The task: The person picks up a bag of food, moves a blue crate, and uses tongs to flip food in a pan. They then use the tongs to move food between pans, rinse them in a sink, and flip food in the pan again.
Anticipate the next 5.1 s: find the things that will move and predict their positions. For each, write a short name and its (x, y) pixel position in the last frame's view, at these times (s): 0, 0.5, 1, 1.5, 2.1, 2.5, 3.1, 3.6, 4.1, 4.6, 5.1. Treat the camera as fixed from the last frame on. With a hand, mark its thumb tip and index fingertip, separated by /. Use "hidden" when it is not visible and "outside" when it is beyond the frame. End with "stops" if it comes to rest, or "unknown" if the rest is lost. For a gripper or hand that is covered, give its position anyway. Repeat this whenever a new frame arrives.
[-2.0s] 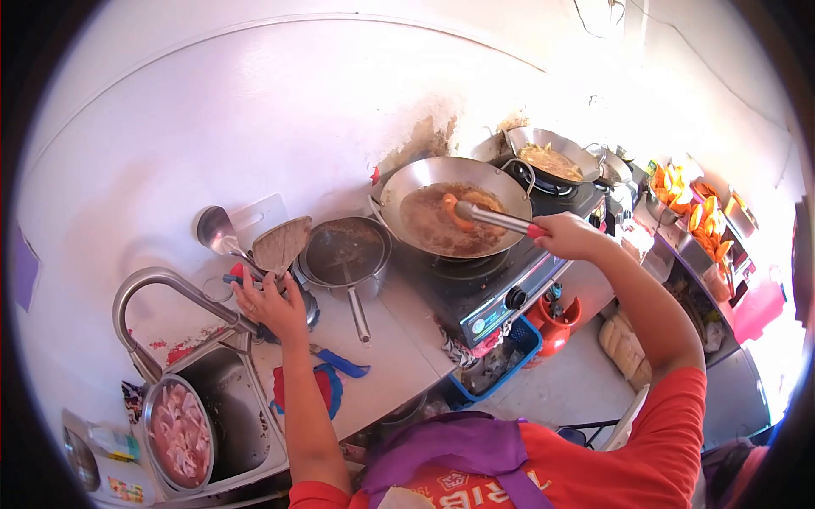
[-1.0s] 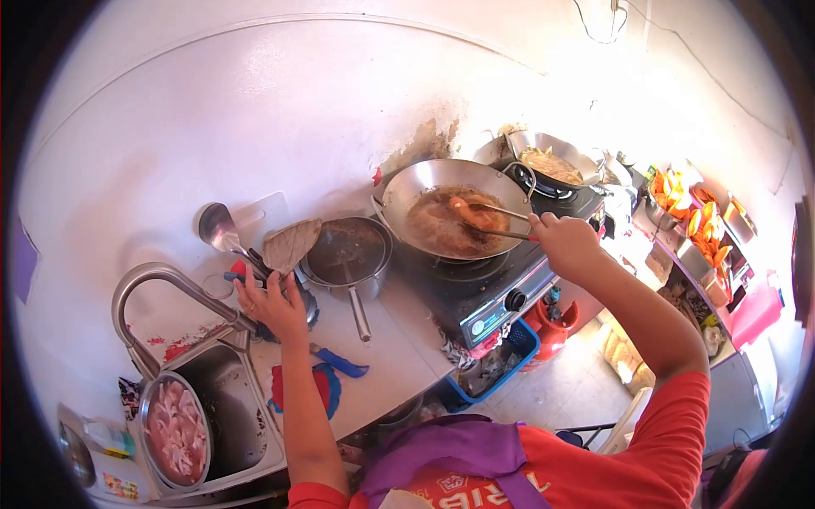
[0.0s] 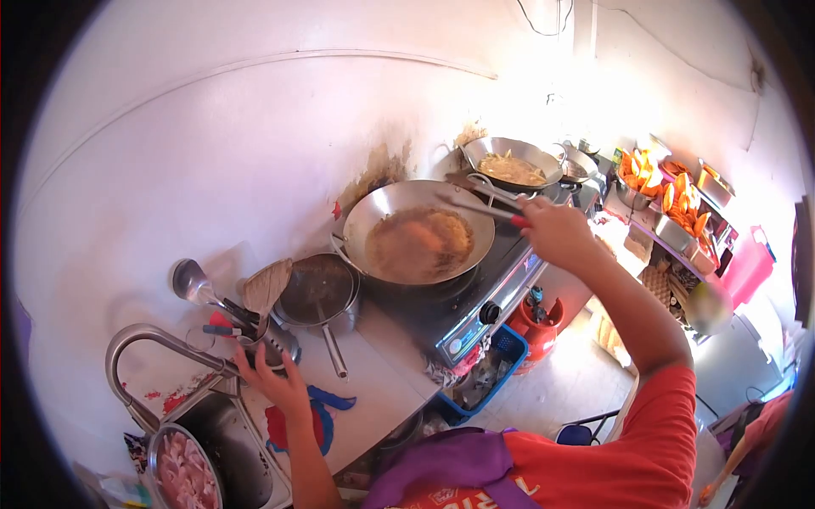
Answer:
metal tongs with red handles: (484, 201) (534, 172) (538, 157) (541, 170) (536, 158) (550, 159) (594, 185) (582, 198) (541, 155) (485, 166) (388, 244)
left hand: (283, 354)/(261, 345) (424, 412)/(420, 404) (424, 400)/(423, 391) (425, 400)/(421, 392) (428, 398)/(424, 390) (427, 398)/(426, 389) (426, 399)/(424, 389) (431, 391)/(428, 382) (424, 402)/(423, 390) (394, 345)/(386, 336) (358, 351)/(351, 336)
right hand: (529, 232)/(525, 199) (554, 183)/(559, 181) (557, 167)/(562, 168) (558, 176)/(573, 180) (557, 172)/(560, 174) (569, 183)/(574, 176) (580, 211)/(583, 217) (567, 220)/(573, 232) (564, 181)/(572, 174) (531, 186)/(523, 168) (464, 245)/(435, 221)

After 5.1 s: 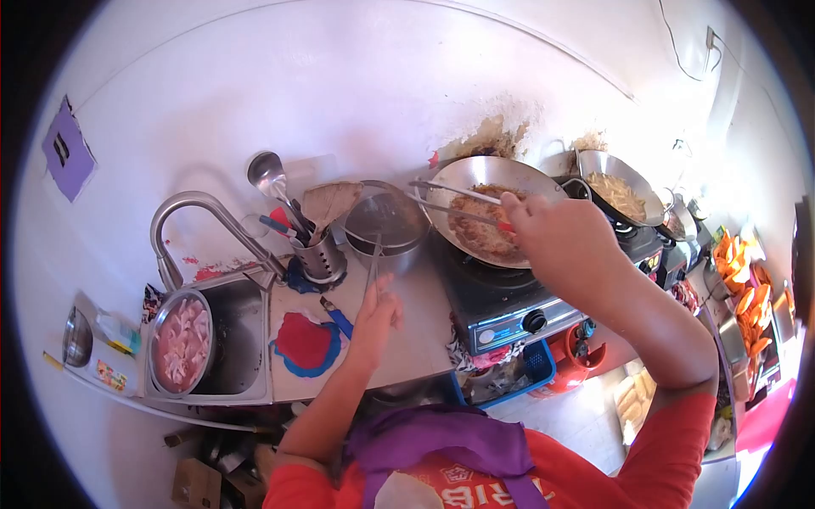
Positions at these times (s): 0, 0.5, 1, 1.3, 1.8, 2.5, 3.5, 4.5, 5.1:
metal tongs with red handles: (461, 202) (437, 194) (388, 233) (247, 330) (221, 334) (231, 335) (236, 329) (228, 323) (237, 319)
wire mesh strainer: (385, 219) (392, 256) (283, 348) (225, 349) (201, 327) (207, 321) (236, 332) stops
left hand: (391, 295)/(393, 279) (354, 350)/(371, 335) (253, 462)/(271, 445) (230, 420)/(237, 409) (202, 390)/(208, 381) (202, 389)/(209, 380) (228, 391)/(236, 383) (231, 390)/(241, 383) (232, 392)/(242, 389)
right hand: (535, 237)/(516, 199) (500, 234)/(496, 193) (447, 312)/(449, 265) (299, 370)/(287, 335) (250, 374)/(247, 346) (257, 377)/(256, 349) (264, 368)/(260, 337) (254, 357)/(249, 330) (266, 365)/(257, 335)

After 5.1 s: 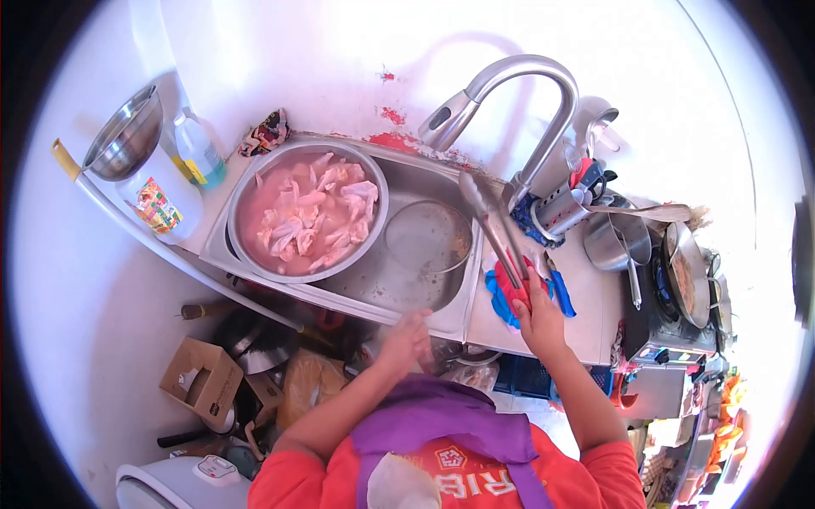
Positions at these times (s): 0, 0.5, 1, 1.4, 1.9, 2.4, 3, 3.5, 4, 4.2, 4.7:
metal tongs with red handles: (497, 235) (476, 238) (476, 230) (478, 244) (482, 240) (671, 325) (688, 355) (687, 341) (699, 346) (732, 343) (709, 344)
wire mesh strainer: (428, 237) (426, 234) (436, 239) (441, 240) (447, 236) (596, 277) (636, 234) (635, 229) stops
left hand: (417, 315)/(429, 314) (417, 314)/(429, 318) (421, 314)/(433, 321) (426, 319)/(435, 322) (417, 316)/(428, 320) (512, 348)/(518, 362) (636, 258)/(639, 271) (642, 275)/(634, 284) (608, 281)/(600, 279) (559, 321)/(559, 304) (535, 307)/(538, 284)
right hand: (515, 306)/(528, 270) (505, 303)/(517, 266) (502, 293)/(512, 257) (504, 296)/(514, 260) (512, 308)/(525, 272) (664, 390)/(648, 371) (678, 412)/(664, 390) (677, 379)/(662, 365) (690, 389)/(676, 383) (709, 389)/(715, 375) (699, 387)/(687, 382)

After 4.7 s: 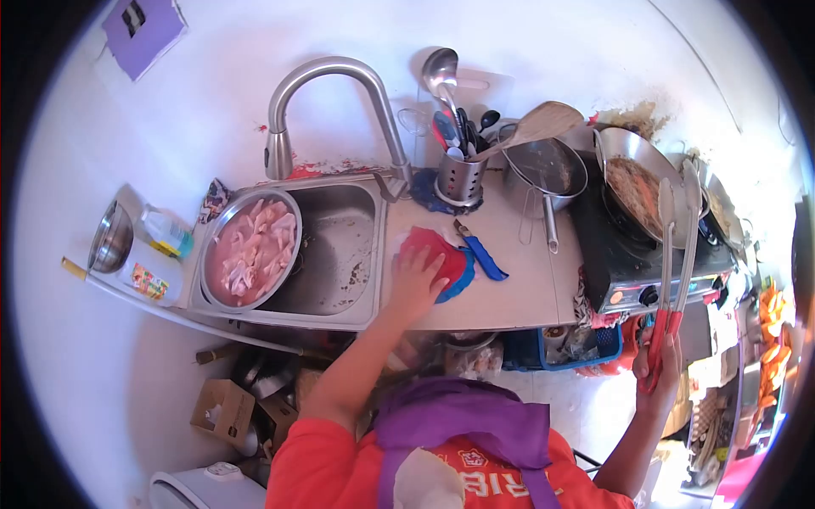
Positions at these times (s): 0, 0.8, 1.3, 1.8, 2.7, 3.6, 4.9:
metal tongs with red handles: (675, 270) (681, 279) (682, 273) (679, 229) (693, 222) (685, 211) (701, 224)
red and blue pot holder: (436, 262) (390, 273) (404, 245) (416, 272) stops
left hand: (443, 281)/(441, 256) (381, 269)/(382, 250) (398, 242)/(396, 234) (440, 298)/(436, 279) (436, 269)/(437, 260) stops
right hand: (673, 336)/(654, 331) (667, 354)/(656, 334) (671, 355)/(670, 322) (679, 318)/(701, 281) (712, 256)/(711, 232) (705, 253)/(706, 228) (723, 248)/(720, 238)

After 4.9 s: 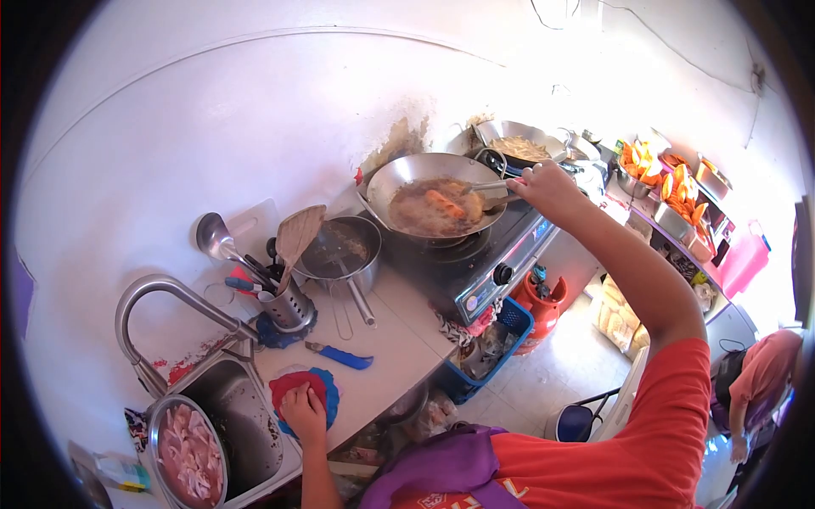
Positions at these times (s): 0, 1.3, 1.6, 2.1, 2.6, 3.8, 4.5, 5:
metal tongs with red handles: (492, 192) (507, 191) (490, 192) (477, 188) (472, 170) hidden (401, 243) hidden
wire mesh strainer: (336, 248) (336, 248) (336, 248) (336, 248) (336, 248) (338, 251) (395, 242) hidden
left hand: (311, 392)/(307, 385) (312, 392)/(308, 385) (311, 392)/(308, 385) (311, 392)/(308, 384) (310, 392)/(307, 385) (337, 303)/(322, 290) (416, 385)/(422, 391) (440, 401)/(440, 396)
right hand: (528, 190)/(519, 185) (541, 171)/(522, 173) (523, 192)/(510, 182) (515, 205)/(496, 186) (515, 185)/(500, 168) (372, 268)/(376, 258) (501, 366)/(491, 353) (544, 468)/(549, 460)

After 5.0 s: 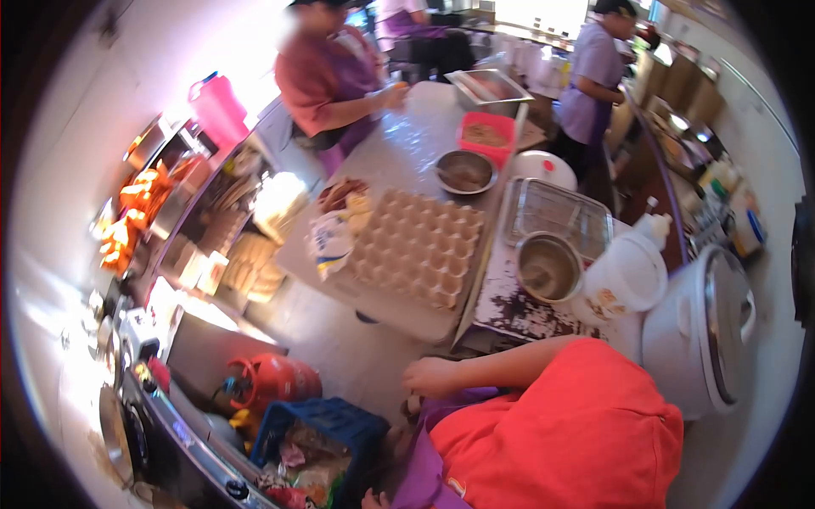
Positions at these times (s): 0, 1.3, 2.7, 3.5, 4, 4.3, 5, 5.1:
left hand: (384, 492)/(379, 491) (412, 460)/(410, 456) unknown
right hand: (418, 397)/(408, 391) (543, 356)/(532, 348) unknown

